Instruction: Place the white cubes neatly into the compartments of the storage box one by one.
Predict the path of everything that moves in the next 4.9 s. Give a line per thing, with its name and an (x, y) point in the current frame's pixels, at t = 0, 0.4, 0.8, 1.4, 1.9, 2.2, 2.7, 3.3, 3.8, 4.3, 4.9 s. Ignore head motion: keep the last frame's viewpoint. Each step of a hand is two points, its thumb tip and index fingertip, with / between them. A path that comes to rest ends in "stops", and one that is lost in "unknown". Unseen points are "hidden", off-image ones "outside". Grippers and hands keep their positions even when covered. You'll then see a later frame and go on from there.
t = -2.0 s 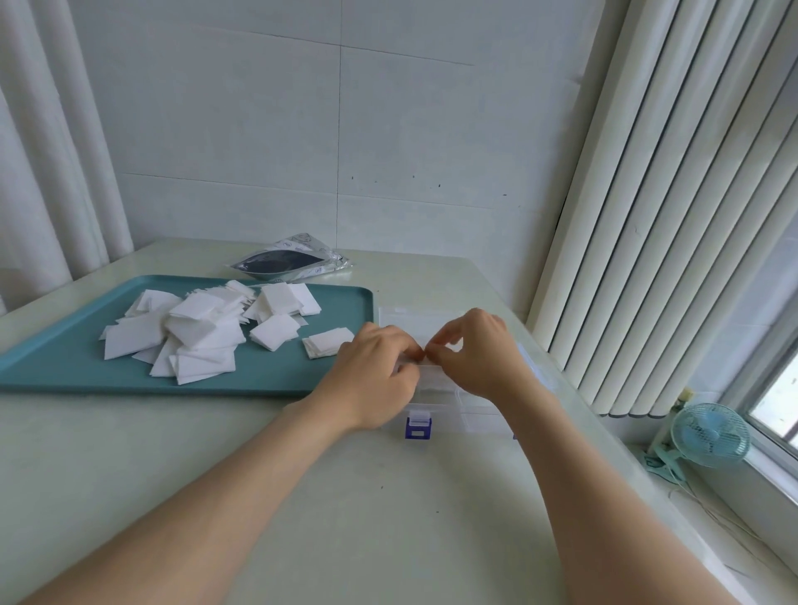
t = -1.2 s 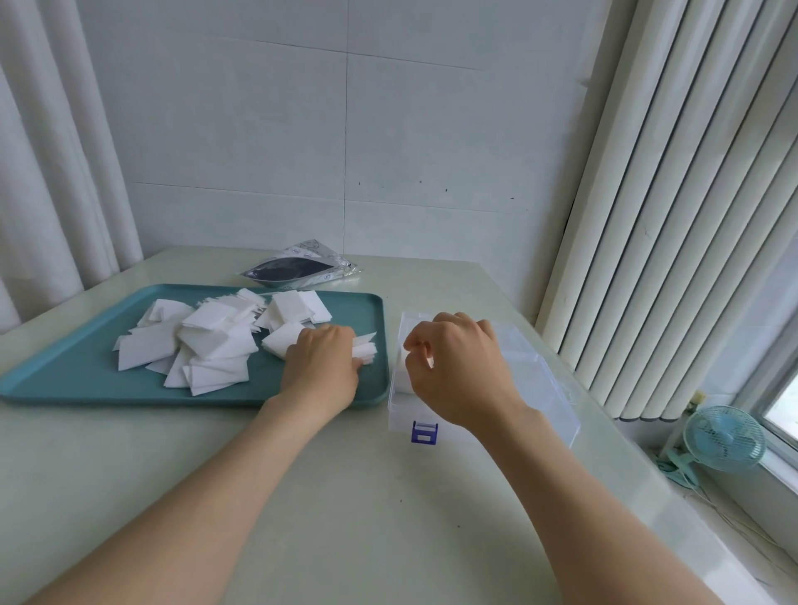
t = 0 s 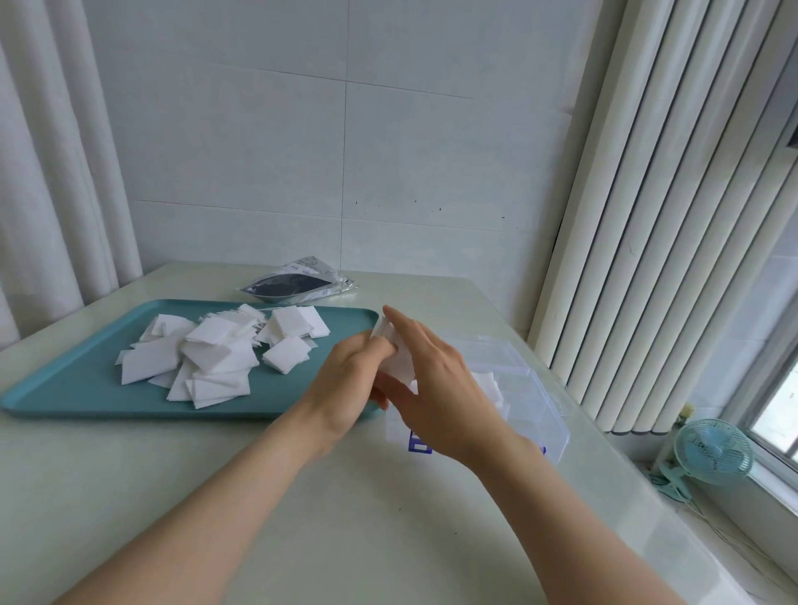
stack of white square pads: (394, 349) (387, 347) (386, 359) (384, 364) (382, 359) (380, 371) (378, 358) (459, 331) (473, 369) (472, 387) hidden
left hand: (390, 347)/(403, 368) (374, 353)/(396, 349) (376, 359)/(411, 360) (379, 366)/(431, 357) (396, 365)/(414, 362) (409, 365)/(423, 368) (414, 368)/(420, 368) (421, 384)/(423, 363) (413, 406)/(430, 386) (417, 405)/(436, 388) (417, 389)/(428, 378)
right hand: (376, 370)/(386, 304) (409, 352)/(398, 319) (408, 340)/(396, 335) (394, 351)/(398, 345) (369, 408)/(375, 313) (366, 408)/(369, 321) (374, 408)/(362, 325) (484, 323)/(451, 307) (492, 348)/(471, 339) (483, 362)/(476, 352) (470, 357)/(460, 357)

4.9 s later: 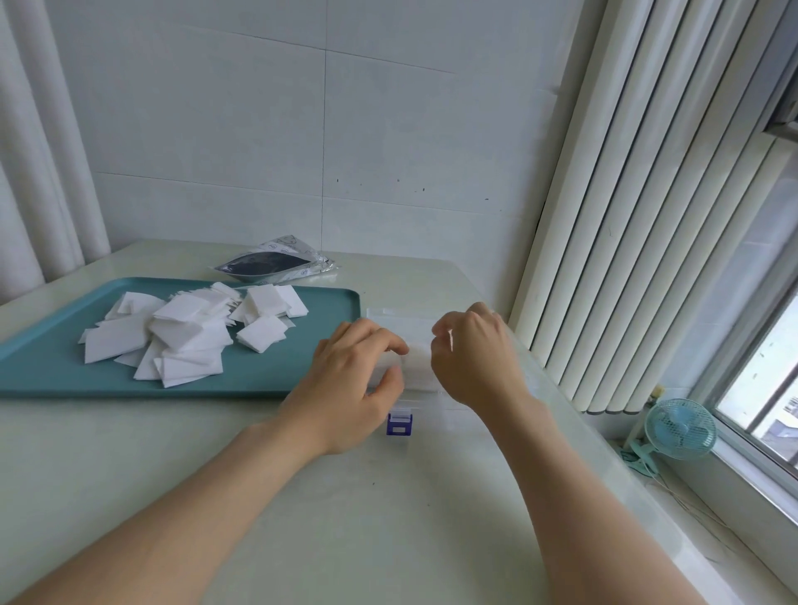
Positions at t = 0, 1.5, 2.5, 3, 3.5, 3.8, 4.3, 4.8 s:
stack of white square pads: (178, 321) (284, 342) (286, 328) (277, 334) (230, 287) (225, 309) (253, 304) (287, 298)
left hand: (393, 367)/(405, 356) (307, 345)/(303, 318) (304, 329)/(305, 326) (299, 324)/(326, 326) (237, 304)/(265, 302) (261, 350)/(244, 343) (265, 321)/(268, 288) (330, 337)/(325, 282)
right hand: (448, 336)/(439, 336) (324, 331)/(321, 321) (307, 336)/(307, 300) (262, 359)/(277, 281) (281, 331)/(291, 299) (294, 331)/(296, 309) (306, 321)/(302, 308) (302, 300)/(309, 293)

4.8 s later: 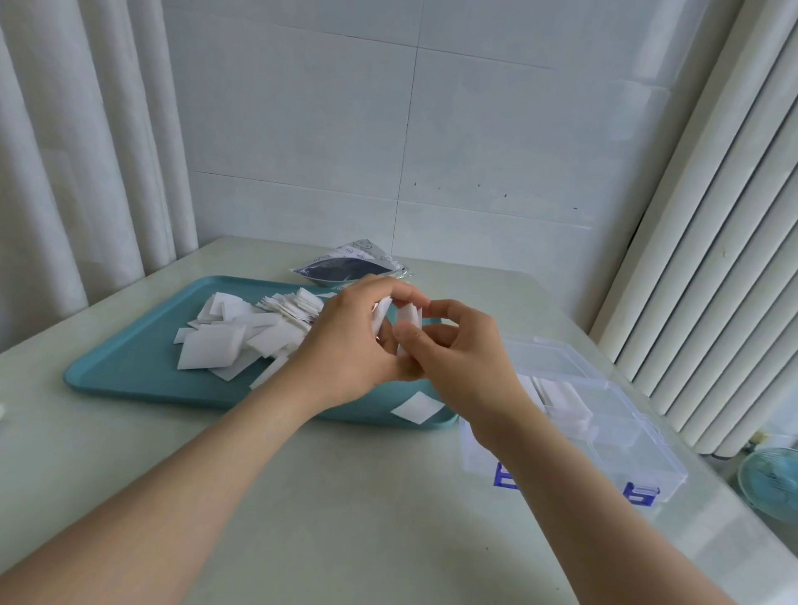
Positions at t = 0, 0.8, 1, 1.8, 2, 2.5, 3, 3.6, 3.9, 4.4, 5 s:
stack of white square pads: (401, 324) (392, 346) (380, 351) (367, 326) (355, 322) (384, 353) (396, 357) (420, 349) (478, 354) (606, 378) (589, 402)
single white square pad: (418, 408) (418, 408) (418, 408) (418, 408) (406, 414) (382, 355) hidden hidden hidden hidden hidden
left hand: (434, 366)/(432, 304) (397, 275)/(458, 316) (416, 338)/(430, 331) (381, 314)/(381, 324) (382, 309)/(383, 333) (380, 276)/(429, 360) (440, 335)/(448, 356) (453, 369)/(442, 382) (483, 377)/(480, 331) (555, 400)/(577, 392) (567, 413)/(576, 408)
right hand: (406, 322)/(410, 313) (409, 329)/(408, 315) (393, 367)/(388, 284) (407, 376)/(417, 367) (382, 421)/(416, 413) (389, 341)/(395, 328) (407, 357)/(386, 293) (439, 355)/(413, 329) (502, 333)/(477, 329) (637, 355)/(600, 354) (618, 393)/(603, 377)

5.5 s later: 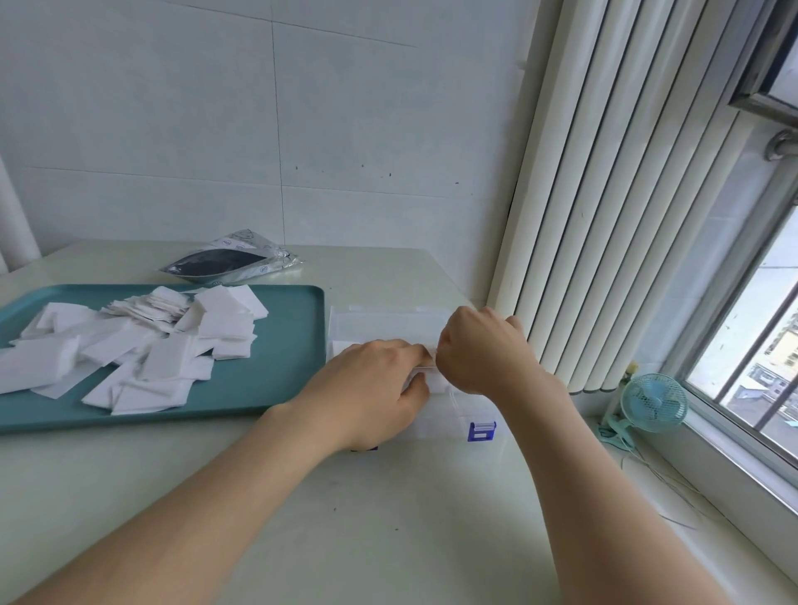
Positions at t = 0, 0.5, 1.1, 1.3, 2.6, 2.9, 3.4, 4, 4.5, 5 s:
stack of white square pads: (224, 322) (224, 322) hidden hidden hidden (260, 312) (213, 288) (246, 309) (281, 311) (275, 317)
left hand: (415, 371)/(438, 365) (400, 341)/(418, 352) (270, 333)/(249, 309) (249, 337)/(240, 328) (246, 268)/(249, 293) (282, 287)/(293, 289) (251, 311)/(249, 301) (229, 296)/(238, 295) (279, 269)/(320, 300) (309, 306)/(318, 309)
right hand: (463, 349)/(463, 357) (430, 320)/(424, 326) (309, 360)/(304, 358) (296, 352)/(293, 352) (316, 334)/(299, 320) (273, 346)/(279, 324) (265, 373)/(252, 360) (280, 361)/(270, 382) (310, 298)/(300, 299) (283, 355)/(275, 258)

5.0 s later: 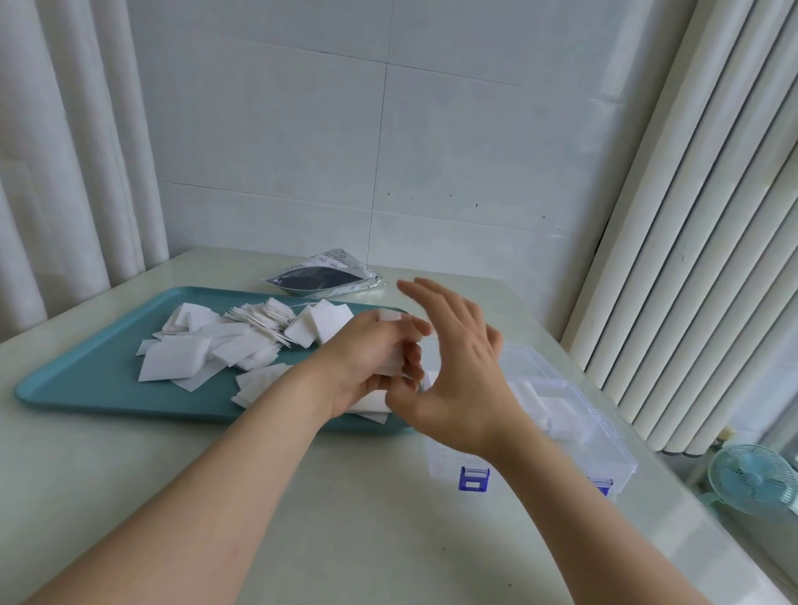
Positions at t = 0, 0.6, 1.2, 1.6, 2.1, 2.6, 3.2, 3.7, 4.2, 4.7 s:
stack of white square pads: (391, 343) (417, 329) (555, 379) (551, 397) hidden hidden hidden hidden hidden hidden
stack of white square pads: (370, 405) (370, 405) (370, 405) (370, 405) (370, 405) (392, 397) (438, 341) (458, 352) (448, 346) (447, 356)
left hand: (419, 335)/(428, 339) (438, 347)/(432, 356) (474, 387)/(507, 399) (481, 402)/(507, 406) (467, 360)/(489, 374) (383, 408)/(396, 391) (426, 341)/(430, 315) (463, 341)/(477, 361) (474, 341)/(477, 352) (481, 354)/(475, 371)
right hand: (400, 381)/(401, 288) (443, 333)/(424, 322) (570, 354)/(544, 355) (570, 385)/(551, 378) (573, 374)/(585, 403) (471, 356)/(460, 390) (466, 354)/(460, 335) (464, 357)/(463, 361) (471, 365)/(473, 338) (434, 397)/(455, 330)

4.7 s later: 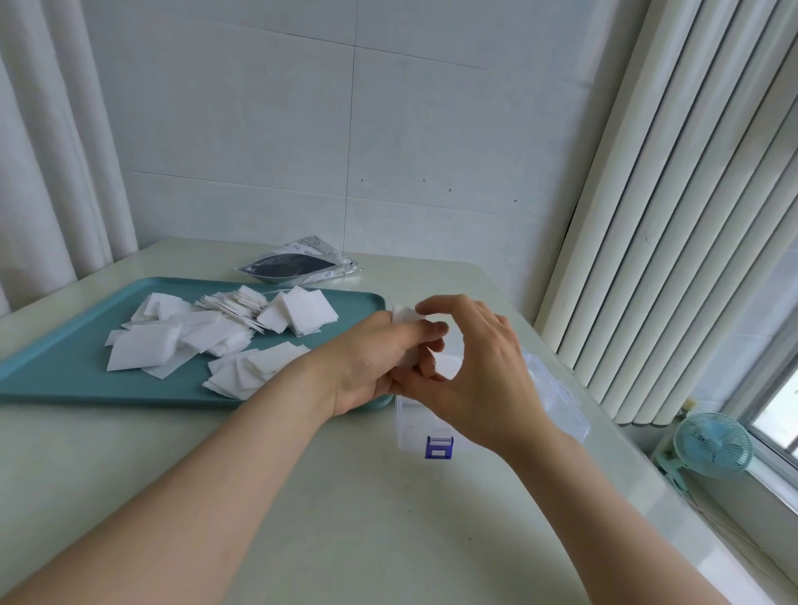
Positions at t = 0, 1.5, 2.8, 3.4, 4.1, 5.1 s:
stack of white square pads: (407, 331) (521, 360) hidden hidden hidden hidden
stack of white square pads: (276, 361) (276, 361) (276, 361) (276, 361) hidden (366, 300)
left hand: (445, 331)/(439, 346) (459, 378)/(478, 378) (363, 366)/(336, 355) (355, 359)/(368, 355) (328, 361)/(350, 355) (370, 292)/(362, 300)
right hand: (400, 373)/(419, 308) (540, 343)/(517, 336) (456, 360)/(436, 355) (449, 360)/(430, 357) (439, 363)/(418, 360) (438, 361)/(417, 357)

